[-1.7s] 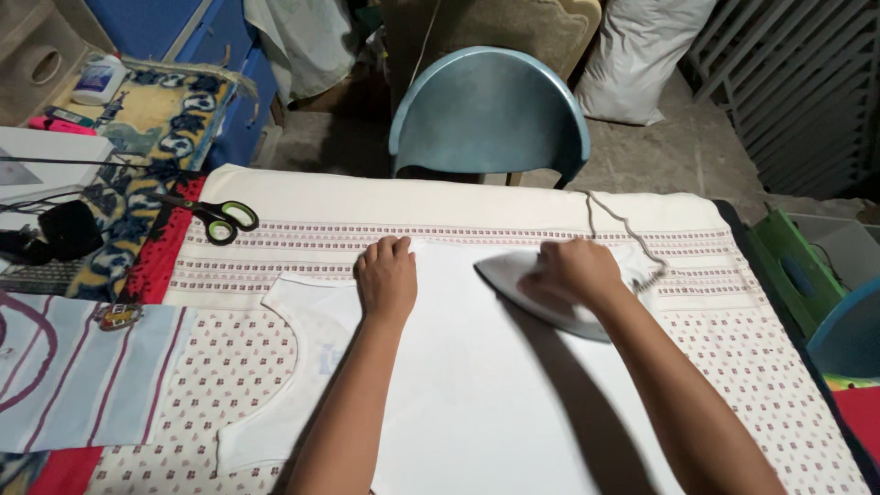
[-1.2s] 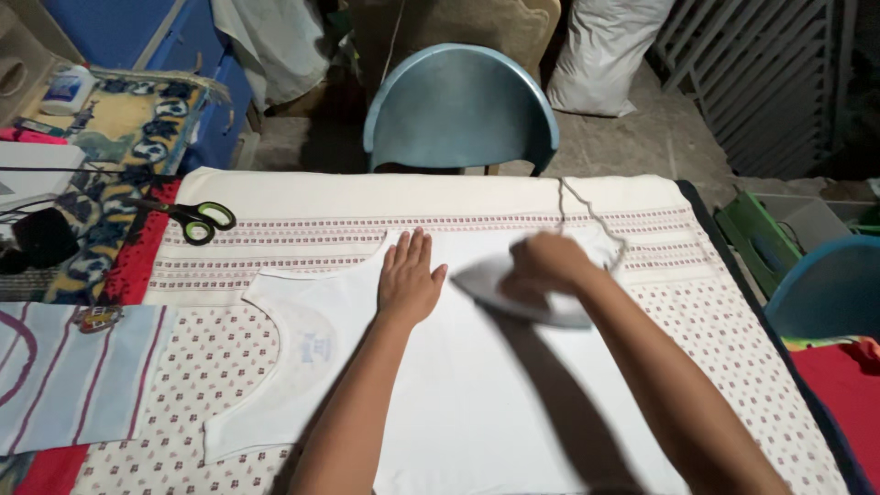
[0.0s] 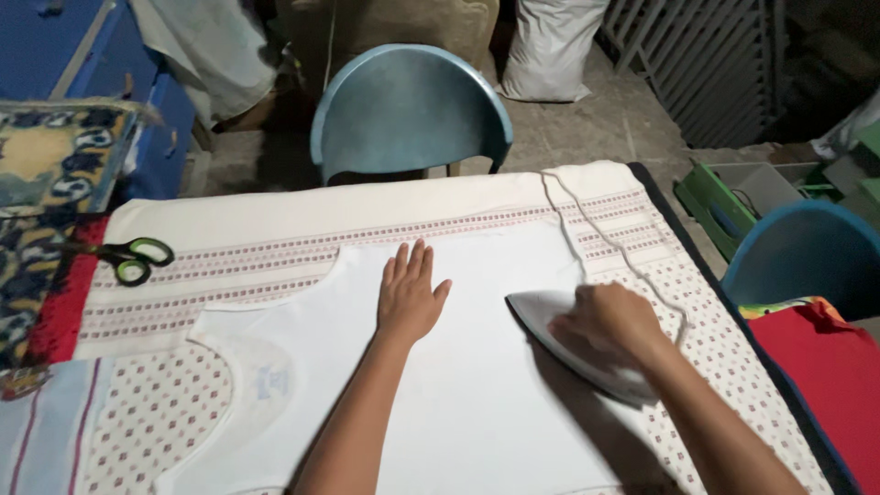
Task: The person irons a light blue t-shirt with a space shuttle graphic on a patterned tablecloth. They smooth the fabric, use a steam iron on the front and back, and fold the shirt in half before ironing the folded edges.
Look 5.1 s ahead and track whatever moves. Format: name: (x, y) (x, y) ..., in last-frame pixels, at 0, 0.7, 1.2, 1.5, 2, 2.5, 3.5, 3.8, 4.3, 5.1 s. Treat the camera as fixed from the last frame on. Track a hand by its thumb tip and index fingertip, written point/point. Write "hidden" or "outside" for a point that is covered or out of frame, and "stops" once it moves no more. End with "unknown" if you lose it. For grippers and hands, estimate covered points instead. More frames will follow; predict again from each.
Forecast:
gray and white clothes iron: (584, 344) (586, 281) (552, 288) (596, 265) (553, 296) (602, 286) (582, 398) (642, 466) (563, 492) outside
left hand: (448, 283)/(426, 248) (442, 280)/(423, 249) (429, 274)/(422, 248) (429, 274)/(422, 248) (432, 273)/(425, 248) (432, 273)/(423, 247) (429, 270)/(422, 244) (438, 290)/(428, 260) (439, 377)/(434, 334) (391, 378)/(388, 338)
right hand: (552, 324)/(585, 319) (553, 261)/(579, 258) (523, 261)/(539, 261) (570, 231)/(598, 246) (527, 273)/(547, 268) (585, 248)/(614, 265) (562, 418)/(570, 383) (614, 489)/(612, 449) (543, 484)/(555, 445) (431, 486)/(455, 454)

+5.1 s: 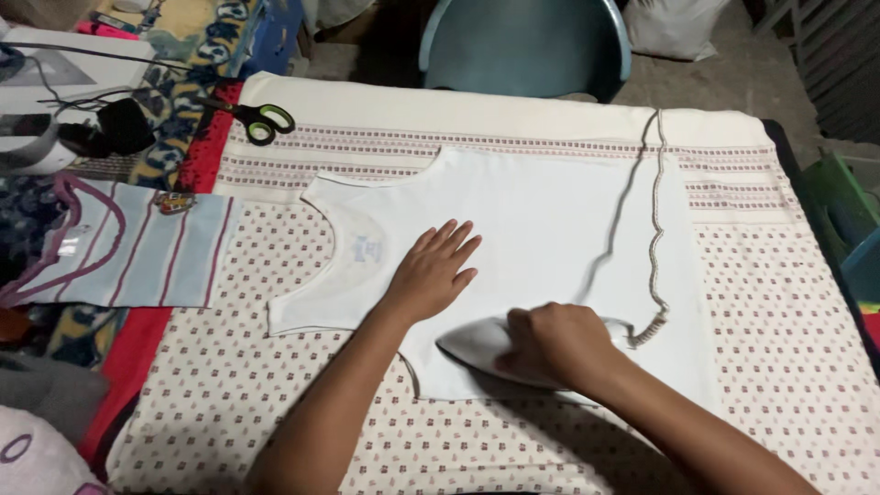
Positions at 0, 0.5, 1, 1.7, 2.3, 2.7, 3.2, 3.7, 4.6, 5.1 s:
gray and white clothes iron: (516, 349) (504, 367) (610, 377) (855, 253) (823, 281) stops
light blue sleeveless shirt with space shuttle print: (509, 275) (509, 275) (509, 275) (509, 275) (509, 275) (515, 272) (503, 248) (517, 256) (512, 254) (509, 245)
left hand: (474, 272)/(477, 238) (472, 271)/(474, 238) (472, 271)/(475, 238) (482, 288)/(478, 244) (461, 424)/(479, 370) (437, 375)/(444, 357) (446, 272)/(429, 268) (353, 282)/(344, 265) (442, 263)/(423, 258) (463, 264)/(460, 247)
right hand: (504, 359)/(528, 341) (512, 398)/(513, 357) (604, 411)/(591, 364) (842, 255)/(850, 259) (646, 403)/(664, 368) (705, 391)/(699, 374) (689, 289)/(699, 277) (686, 296)/(691, 283) (692, 295)/(685, 283) (669, 282)/(668, 278)

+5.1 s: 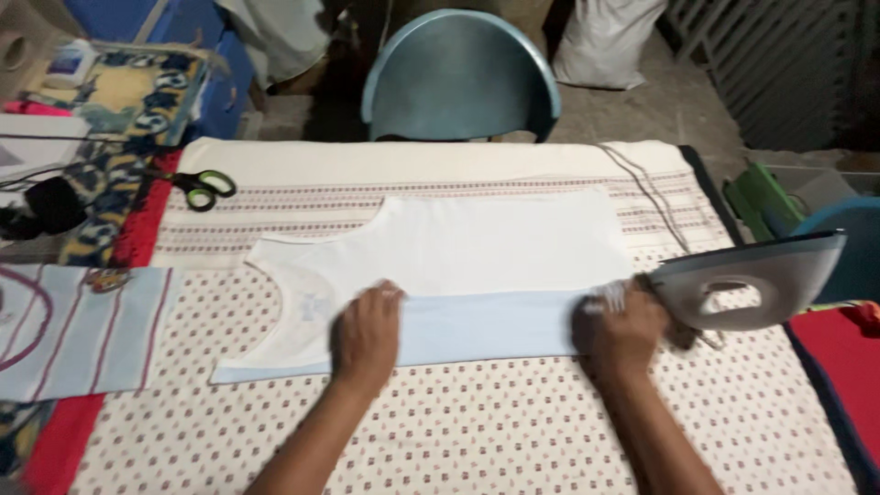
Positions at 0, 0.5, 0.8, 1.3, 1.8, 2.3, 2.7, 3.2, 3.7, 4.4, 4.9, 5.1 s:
light blue sleeveless shirt with space shuttle print: (447, 285) (451, 286) (451, 286) (456, 305) (457, 303) (462, 302) (460, 293) (460, 293) (465, 293) (464, 299) (459, 306) (469, 305)
left hand: (405, 307)/(399, 292) (479, 351)/(460, 301) (403, 369)/(398, 329) (245, 373)/(222, 361) (224, 374)/(210, 356) (236, 370)/(221, 382) (218, 374)/(203, 363) (407, 254)/(415, 246) (417, 215)/(413, 201) (403, 260)/(408, 250) (407, 303)/(412, 295) (386, 290)/(380, 279)
right hand: (605, 302)/(603, 297) (571, 327)/(586, 287) (565, 314)/(571, 287) (387, 322)/(397, 305) (390, 332)/(384, 308) (341, 406)/(316, 370) (362, 366)/(362, 310) (537, 233)/(528, 217) (605, 211)/(590, 197) (632, 256)/(631, 243) (646, 319)/(631, 291) (595, 314)/(584, 289)

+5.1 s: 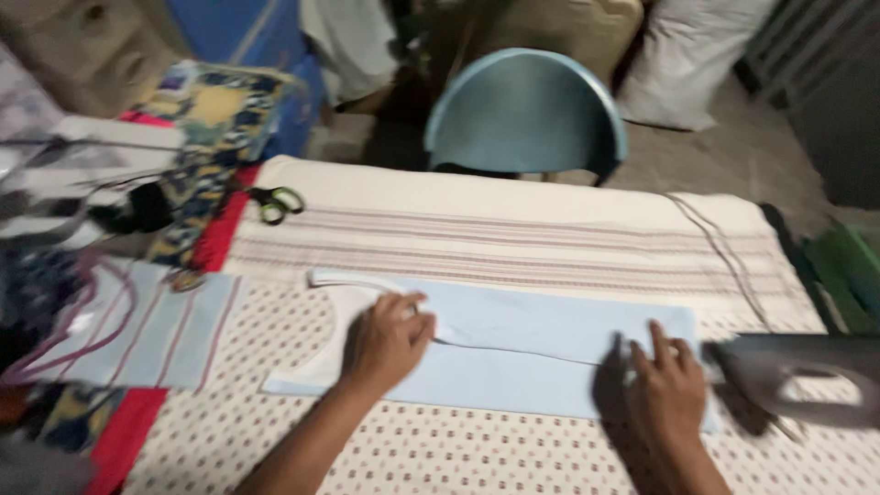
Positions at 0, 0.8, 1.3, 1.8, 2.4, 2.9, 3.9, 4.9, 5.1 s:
gray and white clothes iron: (808, 378) (808, 378) (808, 378) (808, 378) (808, 378) (739, 323) (591, 344) (694, 346) (727, 366)
light blue sleeveless shirt with space shuttle print: (509, 351) (495, 353) stops
left hand: (427, 325)/(422, 314) (312, 275)/(316, 269) (490, 319)/(479, 282) (486, 329)/(478, 290) (544, 359)/(528, 312) (468, 318)/(445, 283) (430, 319)/(388, 285) (533, 324)/(509, 283) (533, 324)/(503, 282)
right hand: (642, 376)/(632, 346) (440, 352)/(428, 324) (544, 325)/(549, 293) (625, 332)/(657, 307) (701, 389)/(715, 367) (730, 327)/(748, 311) (569, 347)/(593, 326) (666, 309)/(698, 330) (696, 323)/(733, 350)

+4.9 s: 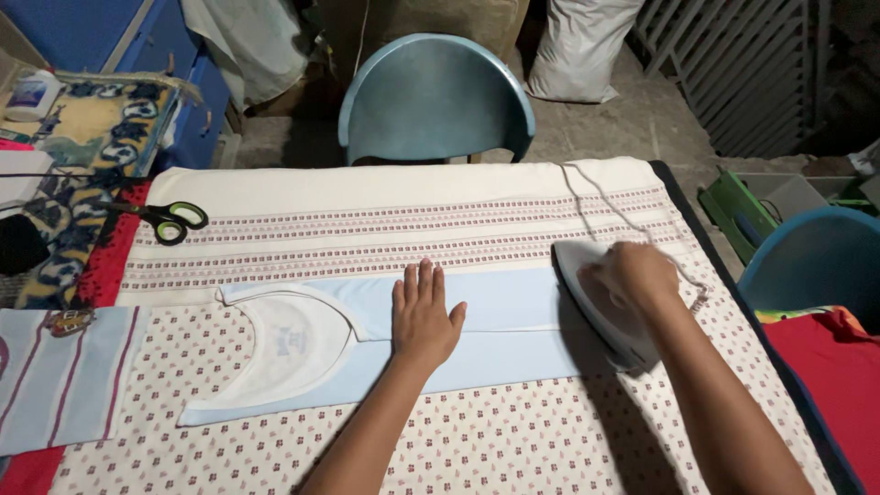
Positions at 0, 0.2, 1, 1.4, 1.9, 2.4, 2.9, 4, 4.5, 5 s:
gray and white clothes iron: (605, 302) (634, 316) (689, 295) (698, 276) stops
light blue sleeveless shirt with space shuttle print: (413, 337) (413, 337) (413, 337) (413, 337) (434, 357) (437, 358) (475, 344) (476, 330) (466, 322) (440, 325)
left hand: (463, 304)/(435, 267) (462, 305)/(429, 266) (448, 307)/(407, 272) (288, 295)/(236, 277) (217, 407)/(168, 388) (273, 387)/(246, 347) (407, 397)/(412, 364) (431, 313)/(410, 273) (491, 301)/(476, 266) (449, 286)/(441, 263)
right hand: (581, 271)/(611, 287) (609, 280)/(643, 300) (699, 304)/(734, 295) (667, 306)/(683, 295) (276, 279)/(265, 277) (287, 276)/(274, 263) (402, 280)/(384, 277) (612, 325)/(625, 324) (599, 302)/(606, 295) (529, 279)/(524, 270)

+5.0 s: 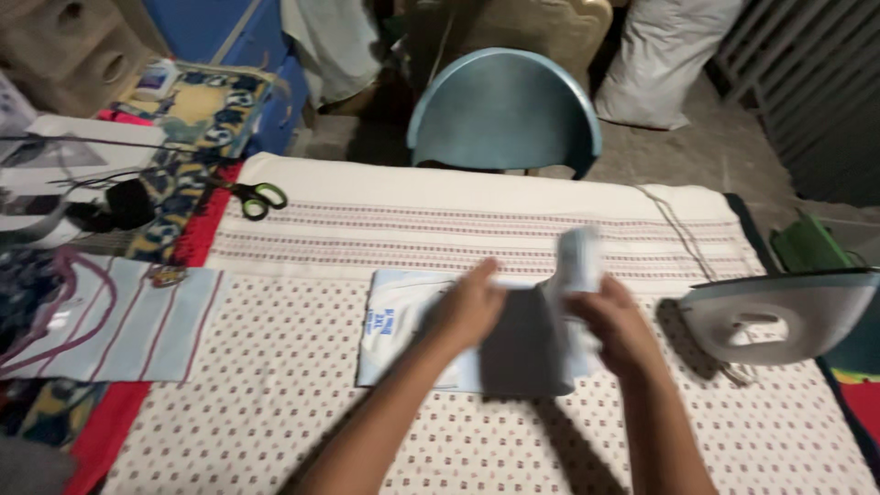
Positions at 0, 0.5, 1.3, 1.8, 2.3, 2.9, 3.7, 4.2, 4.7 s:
light blue sleeveless shirt with space shuttle print: (481, 330) (445, 327) (443, 330) (444, 328) (476, 261) (489, 297) (487, 347) stops
left hand: (494, 293)/(488, 270) (396, 299)/(385, 295) (432, 306)/(414, 273) (477, 292)/(471, 272) (478, 201)/(477, 195) (438, 342)/(453, 338) (486, 330)/(468, 290) (491, 302)/(470, 267) (461, 322)/(422, 289)
right hand: (578, 296)/(573, 286) (446, 318)/(440, 280) (456, 316)/(480, 282) (503, 343)/(528, 332) (555, 243)/(559, 236) (541, 351)/(537, 339) (491, 315)/(504, 280) (495, 304)/(508, 274) (519, 331)/(539, 317)

